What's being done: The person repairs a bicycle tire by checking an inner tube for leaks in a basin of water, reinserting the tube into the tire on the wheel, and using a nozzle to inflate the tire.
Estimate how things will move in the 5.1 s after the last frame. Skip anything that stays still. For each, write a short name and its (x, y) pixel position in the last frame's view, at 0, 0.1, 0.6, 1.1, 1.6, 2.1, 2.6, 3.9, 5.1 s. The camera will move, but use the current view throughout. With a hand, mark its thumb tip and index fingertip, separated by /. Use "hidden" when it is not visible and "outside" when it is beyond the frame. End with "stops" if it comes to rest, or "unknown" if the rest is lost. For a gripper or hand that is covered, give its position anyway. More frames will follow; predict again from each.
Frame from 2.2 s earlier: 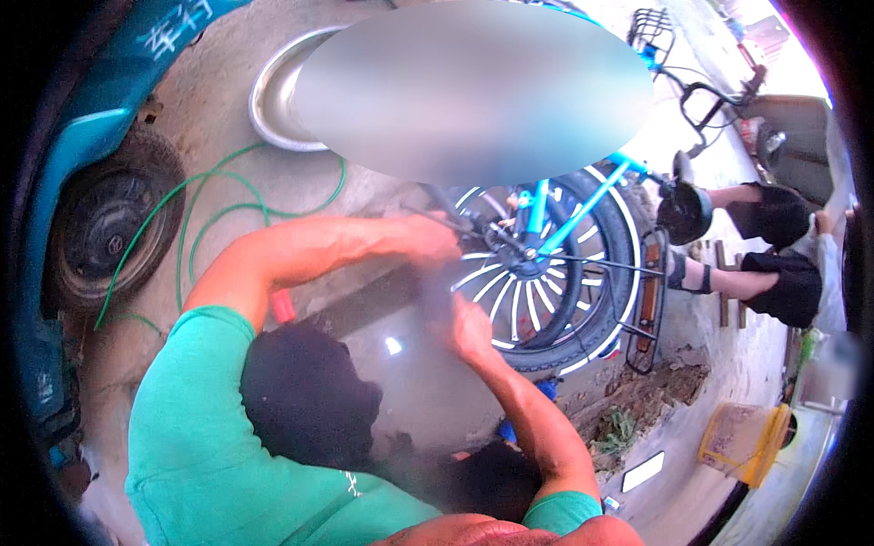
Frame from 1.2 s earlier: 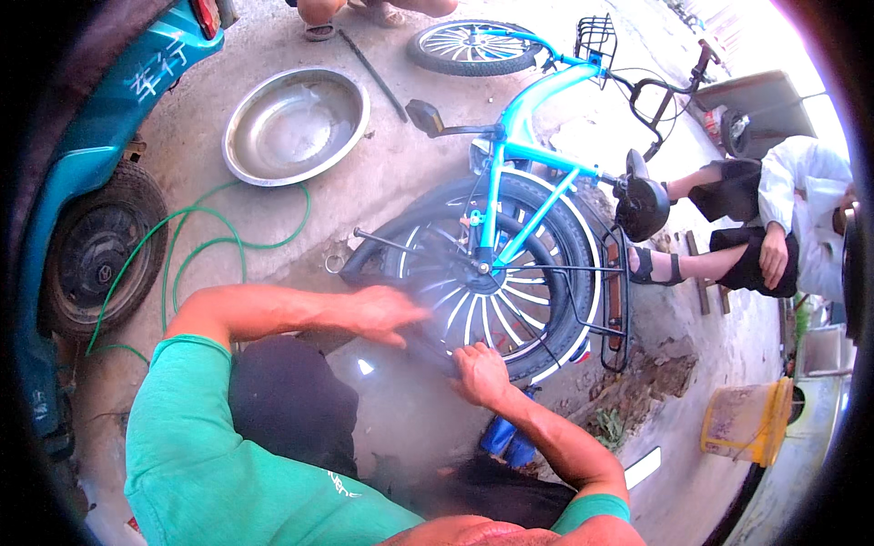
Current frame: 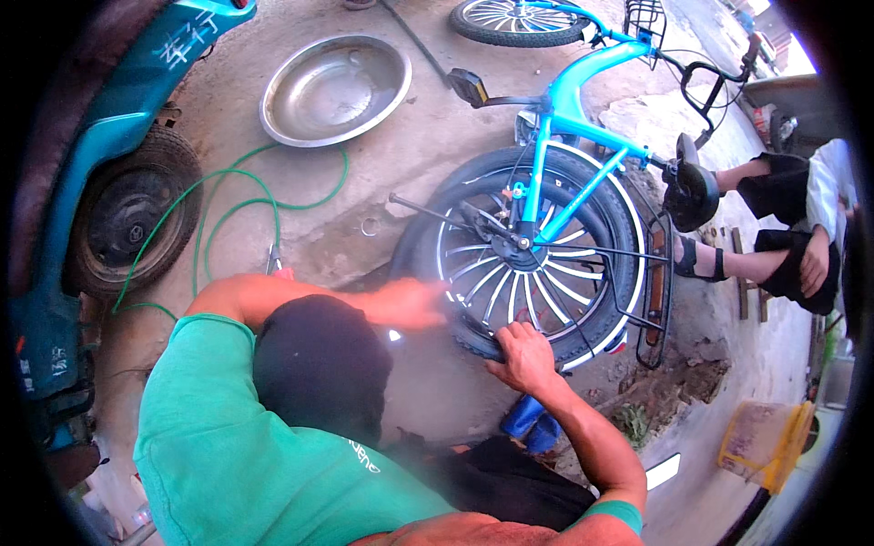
black rubber inner tube: (444, 303) (430, 294) (456, 275) (434, 272) (427, 263) (426, 263) (440, 293) (437, 262) (457, 292)
black rear bicycle tire: (471, 341) (469, 339) (469, 338) (475, 343) (483, 343) (469, 336) (481, 339) (456, 328) (456, 328)
left hand: (435, 323)/(444, 293) (424, 315)/(430, 291) (446, 280)/(455, 264) (443, 315)/(433, 293) (469, 340)/(473, 321) (431, 326)/(446, 303) (465, 350)/(466, 332) (418, 291)/(428, 272) (445, 281)/(449, 272)
right hand: (492, 363)/(501, 340) (491, 362)/(502, 340) (496, 364)/(506, 340) (494, 364)/(501, 338) (483, 356)/(495, 338) (483, 354)/(498, 340) (481, 347)/(488, 331) stops

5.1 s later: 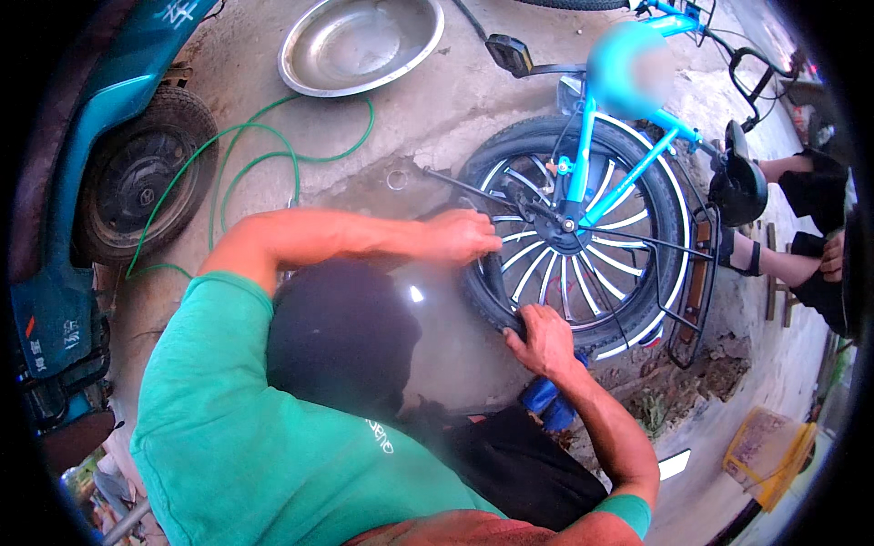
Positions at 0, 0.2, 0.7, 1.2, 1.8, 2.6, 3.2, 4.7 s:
black rubber inner tube: (492, 273) (481, 268) (507, 313) (501, 303) (501, 312) hidden hidden hidden
black rear bicycle tire: (489, 311) (489, 312) (518, 322) (504, 318) (504, 320) (495, 318) (498, 318) (505, 324)
left hand: (479, 260)/(483, 250) (462, 277)/(473, 259) (501, 331)/(505, 313) (471, 310)/(493, 287) (482, 317)/(494, 299) (467, 309)/(486, 291) (473, 317)/(489, 297) (468, 295)/(474, 282)
right hand: (509, 332)/(524, 317) (509, 333)/(525, 321) (517, 327)/(528, 320) (509, 331)/(526, 323) (506, 332)/(520, 320) (511, 333)/(524, 318) (512, 330)/(526, 319) (549, 338)/(542, 337)

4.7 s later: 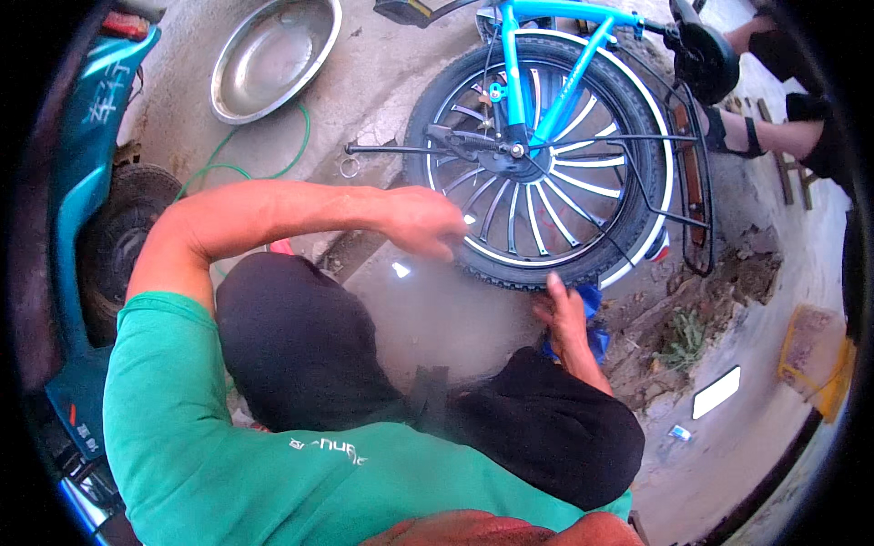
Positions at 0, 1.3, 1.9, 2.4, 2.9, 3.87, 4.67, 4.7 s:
black rear bicycle tire: (498, 276) (526, 275) (540, 276) (528, 276) (530, 276) (519, 276) stops
left hand: (444, 256)/(449, 241) (503, 273)/(492, 249) (556, 271)/(547, 244) (509, 265)/(532, 240) (513, 261)/(528, 240) (484, 254)/(481, 237) (485, 264)/(477, 237) (484, 264)/(478, 237)
right hand: (552, 279)/(549, 280) (571, 242)/(568, 234) (586, 250)/(574, 227) (591, 247)/(576, 230) (591, 248)/(577, 230) (592, 250)/(569, 238) (584, 242)/(571, 226) (585, 244)/(571, 227)

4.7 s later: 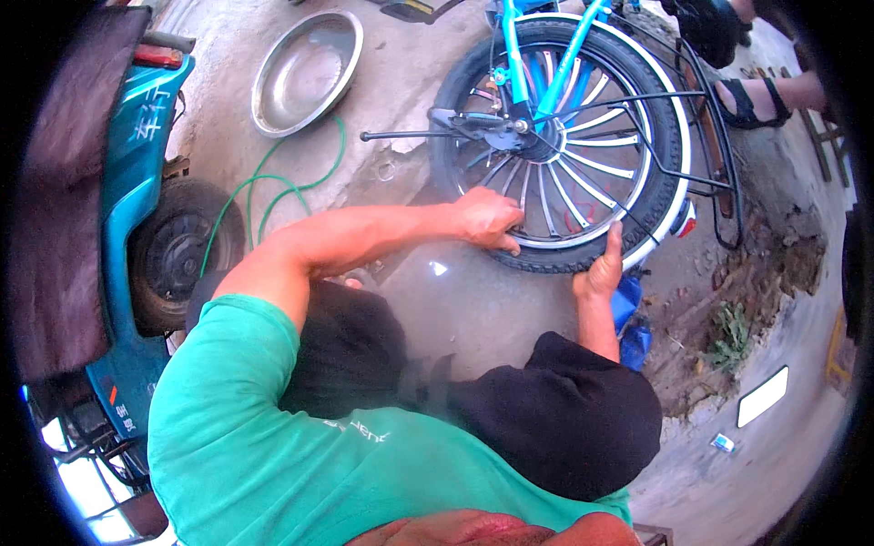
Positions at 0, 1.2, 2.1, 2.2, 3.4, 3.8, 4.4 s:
black rear bicycle tire: (549, 261) (547, 265) (558, 267) (567, 263) (560, 261) (547, 262) (561, 261)
left hand: (514, 254)/(508, 227) (545, 241)/(553, 224) (543, 258)/(544, 228) (552, 259)/(552, 231) (544, 249)/(544, 232) (530, 250)/(525, 240) (536, 260)/(532, 250)
right hand: (616, 229)/(604, 213) (569, 253)/(583, 230) (580, 243)/(598, 228) (589, 238)/(599, 225) (585, 248)/(582, 235) (572, 245)/(556, 245) (579, 253)/(578, 243)

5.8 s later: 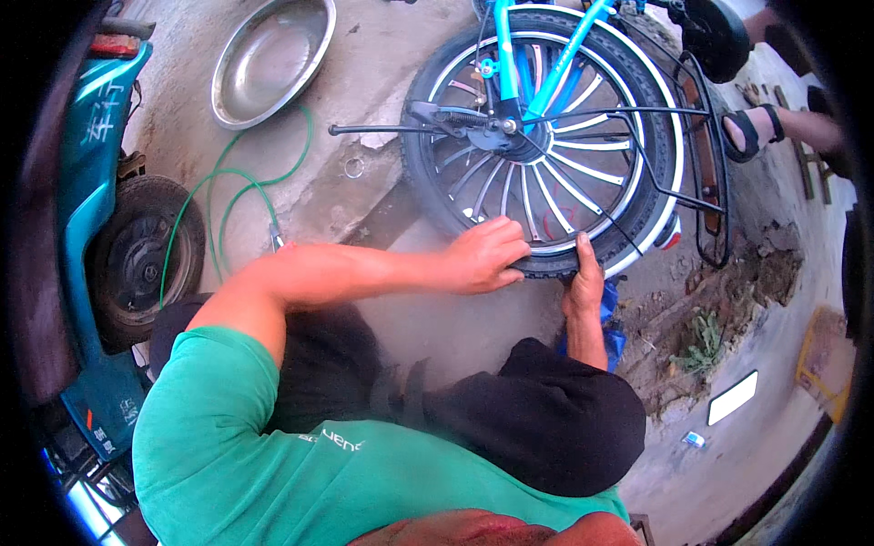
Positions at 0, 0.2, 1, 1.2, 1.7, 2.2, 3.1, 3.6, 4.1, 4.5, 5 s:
black rear bicycle tire: (546, 266) (529, 271) (507, 266) (493, 259) (493, 255) (535, 264) (512, 268) (500, 264) (519, 265) (506, 259) (492, 258)
left hand: (509, 278)/(522, 257) (513, 280)/(525, 257) (483, 261)/(490, 246) (459, 255)/(466, 237) (400, 268)/(399, 248) (409, 252)/(407, 254) (475, 220)/(487, 242) (470, 225)/(484, 235) (479, 230)/(495, 261) (445, 243)/(457, 262) (284, 300)/(273, 295)
right hand: (578, 241)/(575, 233) (540, 254)/(533, 249) (523, 261)/(520, 247) (514, 258)/(510, 245) (520, 256)/(522, 241) (571, 253)/(551, 250) (562, 267)/(563, 252) (539, 261)/(541, 246) (566, 260)/(562, 246) (533, 258)/(509, 254) (529, 264)/(523, 258)

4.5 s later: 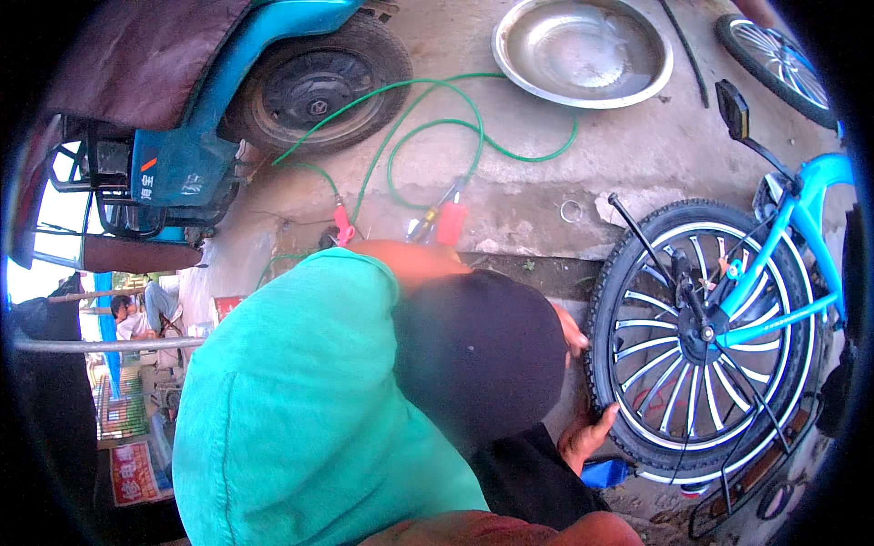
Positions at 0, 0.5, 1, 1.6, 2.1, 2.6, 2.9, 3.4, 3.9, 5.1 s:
black rear bicycle tire: (601, 386) (591, 372) (587, 364) (590, 366) (589, 367) (588, 371) (587, 372) (592, 381) stops
yellow-handled screwdriver: (429, 218) (427, 218) (401, 162) (642, 357) (634, 327) (635, 337) (623, 361) (606, 433) (569, 420) (658, 355)
left hand: (578, 336)/(568, 351) (411, 234)/(405, 220) (391, 170)/(393, 156) (644, 328)/(640, 314) (647, 291)/(629, 290) (651, 310)/(632, 305) (612, 335)/(613, 324) (553, 417)/(587, 421) (506, 401)/(536, 425) (671, 347)/(663, 318)
right hand: (616, 405)/(604, 381) (609, 404)/(608, 392) (604, 399)/(617, 388) (605, 394)/(618, 384) (606, 394)/(619, 384) (604, 393)/(619, 386) (601, 394)/(621, 387) (624, 418)/(645, 410) stops

